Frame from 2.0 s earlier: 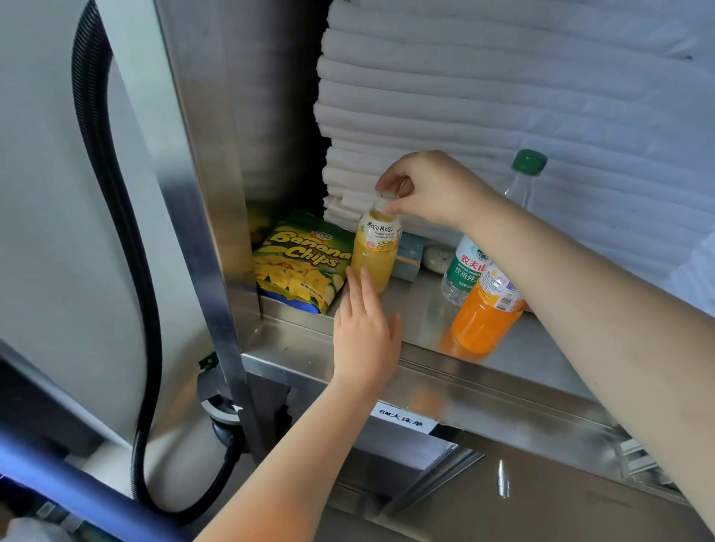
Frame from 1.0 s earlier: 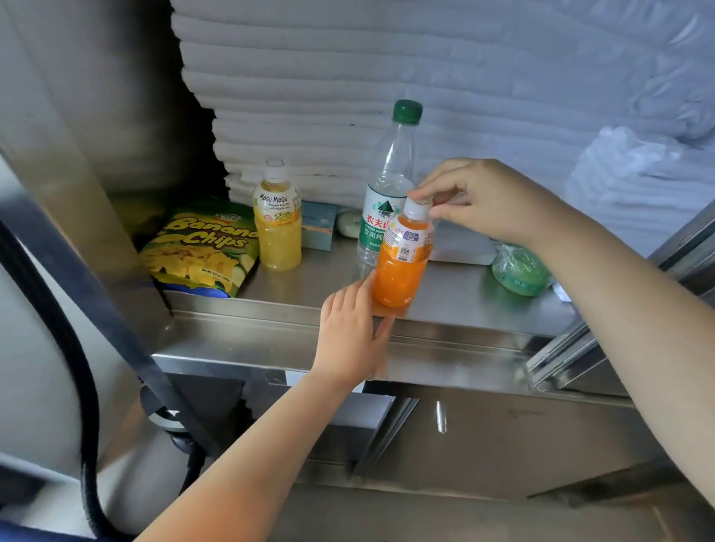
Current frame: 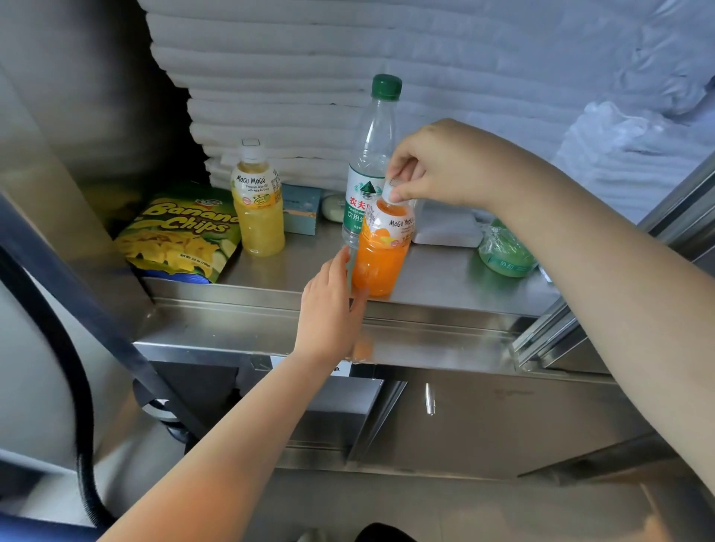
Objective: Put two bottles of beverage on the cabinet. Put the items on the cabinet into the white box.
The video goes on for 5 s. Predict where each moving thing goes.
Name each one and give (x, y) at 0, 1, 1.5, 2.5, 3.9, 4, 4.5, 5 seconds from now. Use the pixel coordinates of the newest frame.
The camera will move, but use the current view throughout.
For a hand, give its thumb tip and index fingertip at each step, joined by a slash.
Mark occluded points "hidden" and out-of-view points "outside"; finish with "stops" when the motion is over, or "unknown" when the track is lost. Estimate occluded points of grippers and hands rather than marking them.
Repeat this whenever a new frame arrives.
orange drink bottle: (384, 242) (315, 216) (309, 209) (298, 206) stops
left hand: (366, 284)/(344, 246) (326, 296)/(308, 246) (331, 296)/(306, 250) (628, 311)/(602, 227) unknown
right hand: (390, 197)/(387, 182) (310, 175)/(310, 157) (304, 171)/(303, 141) (657, 311)/(658, 228) unknown

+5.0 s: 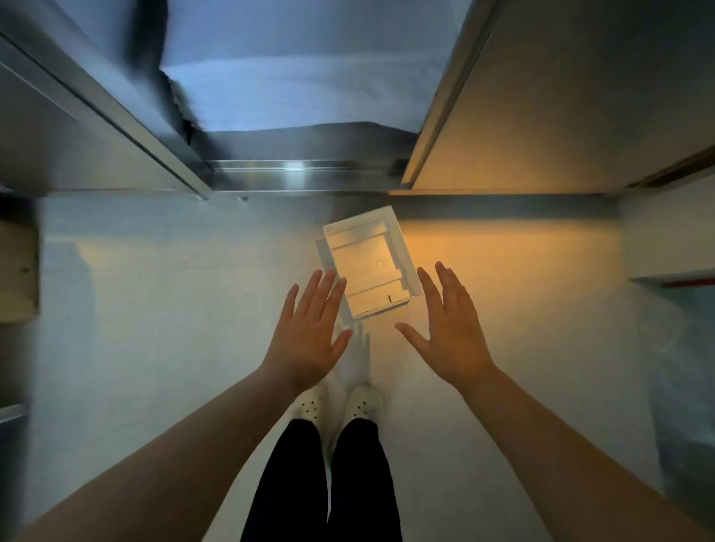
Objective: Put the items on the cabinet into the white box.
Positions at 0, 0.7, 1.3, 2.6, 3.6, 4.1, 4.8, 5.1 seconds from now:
white cardboard box: (371, 263) (371, 263) (371, 262) outside hidden hidden hidden hidden
left hand: (354, 324)/(341, 274) (365, 324)/(366, 300) (342, 311)/(344, 313) unknown
right hand: (397, 319)/(424, 267) (377, 318)/(388, 295) (387, 305)/(388, 305) unknown

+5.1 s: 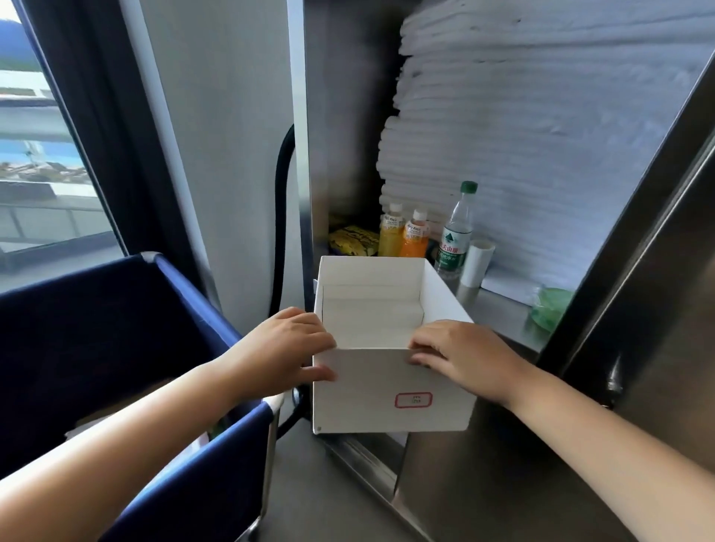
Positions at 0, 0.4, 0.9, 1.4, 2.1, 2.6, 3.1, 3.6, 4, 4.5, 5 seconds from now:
white cardboard box: (385, 341) (371, 325) (374, 318) (384, 308) (397, 316) (399, 310) (388, 299) (387, 295) (386, 298) (384, 291) (388, 287)
left hand: (334, 379)/(328, 357) (364, 376)/(366, 350) (383, 355)/(385, 352) (428, 350)/(428, 349) (388, 271)/(395, 242) (383, 267)/(398, 240) (379, 261)/(394, 234) (375, 259)/(390, 237) (365, 233)/(373, 229) (377, 250)/(356, 226) (377, 252)/(359, 227)
right hand: (409, 355)/(410, 356) (423, 340)/(425, 342) (470, 346)/(458, 345) (461, 316)/(464, 300) (462, 309)/(477, 273) (467, 298)/(470, 268) (464, 288)/(449, 275) (450, 283)/(433, 268) (446, 278)/(432, 266) (431, 268)/(424, 263) (430, 269)/(423, 263)

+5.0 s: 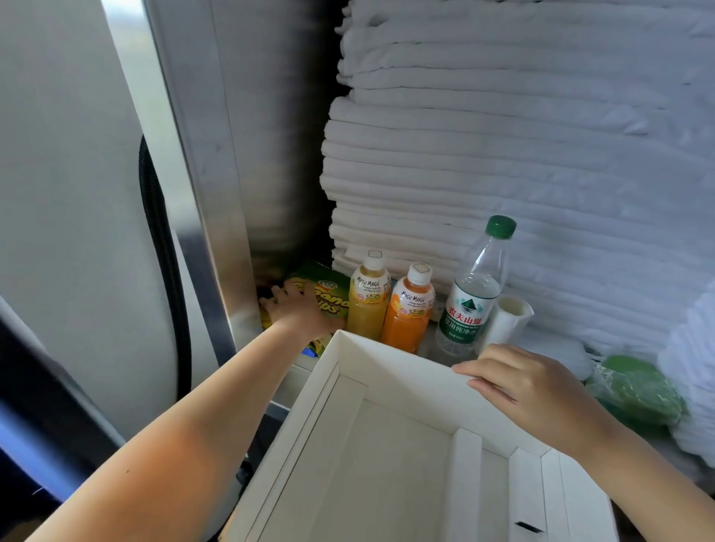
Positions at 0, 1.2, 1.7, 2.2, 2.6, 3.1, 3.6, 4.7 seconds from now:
white cardboard box: (419, 458) (420, 460) (436, 517) stops
green and yellow banana chips bag: (314, 300) (320, 224) (391, 231) (395, 364) (404, 441) (391, 494) (389, 509) (388, 517)
left hand: (343, 319)/(304, 277) (341, 264)/(317, 205) (412, 280)/(378, 205) (418, 414)/(394, 316) (419, 505)/(422, 385) outside/(418, 416) outside/(416, 443) outside/(390, 451)
right hand: (471, 385)/(455, 373) (468, 383)/(454, 373) (468, 352)/(459, 313) (461, 391)/(447, 358) (464, 504)/(435, 394) outside/(411, 423) outside/(402, 411) outside/(383, 426)

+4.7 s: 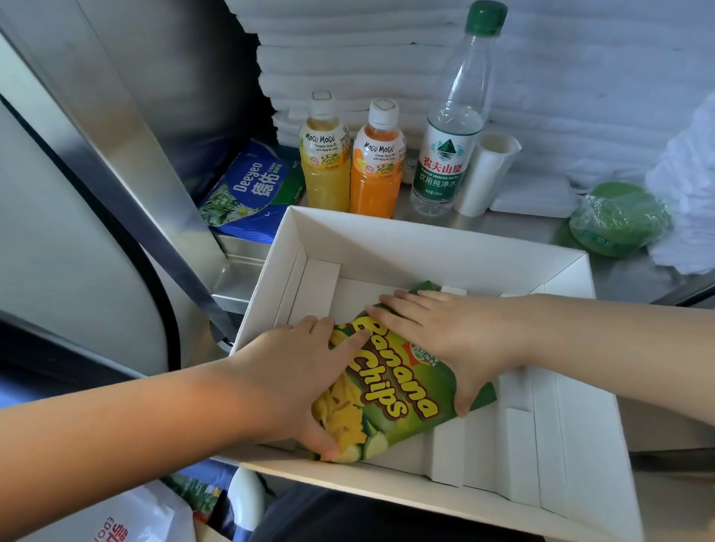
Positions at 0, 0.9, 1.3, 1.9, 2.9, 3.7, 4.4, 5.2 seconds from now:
green and yellow banana chips bag: (382, 378) (393, 372) (393, 366) (380, 374) (375, 370) stops
left hand: (345, 449)/(377, 320) (337, 401)/(395, 321) (325, 381)/(389, 322) (314, 399)/(371, 357) (366, 401)/(380, 289) (367, 422)/(397, 308) (366, 423)/(396, 311) (367, 418)/(391, 311)
right hand: (448, 415)/(365, 298) (440, 374)/(370, 302) (443, 322)/(361, 304) (405, 316)/(345, 315) (444, 279)/(414, 290) (424, 361)/(426, 336) (426, 378)/(419, 372) (423, 360)/(386, 301)

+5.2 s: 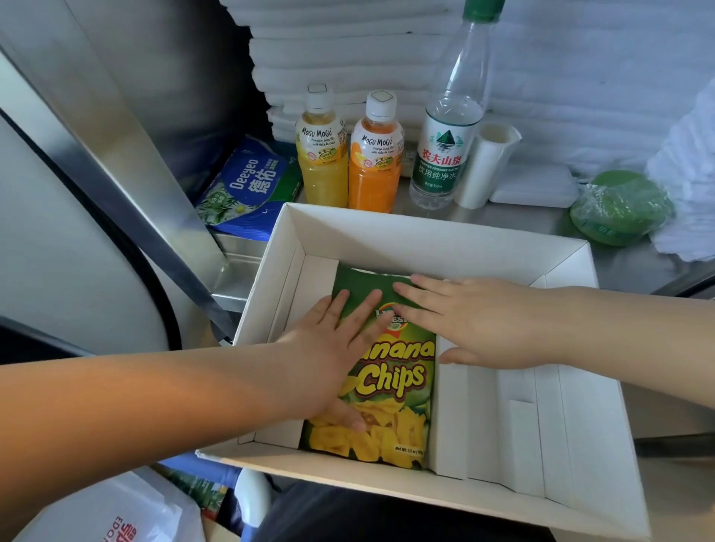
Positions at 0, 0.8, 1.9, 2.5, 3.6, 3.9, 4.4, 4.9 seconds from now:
left hand: (372, 414)/(393, 306) (358, 427)/(365, 340) (393, 406)/(420, 318) (392, 409)/(410, 321) (377, 331)/(384, 266) (334, 242)/(322, 174) (292, 183)/(292, 154) (300, 191)/(246, 152)
right hand: (427, 355)/(387, 297) (436, 355)/(396, 302) (428, 363)/(414, 305) (414, 358)/(410, 313) (434, 304)/(405, 272) (421, 244)/(390, 192) (390, 255)/(361, 196) (392, 235)/(356, 195)

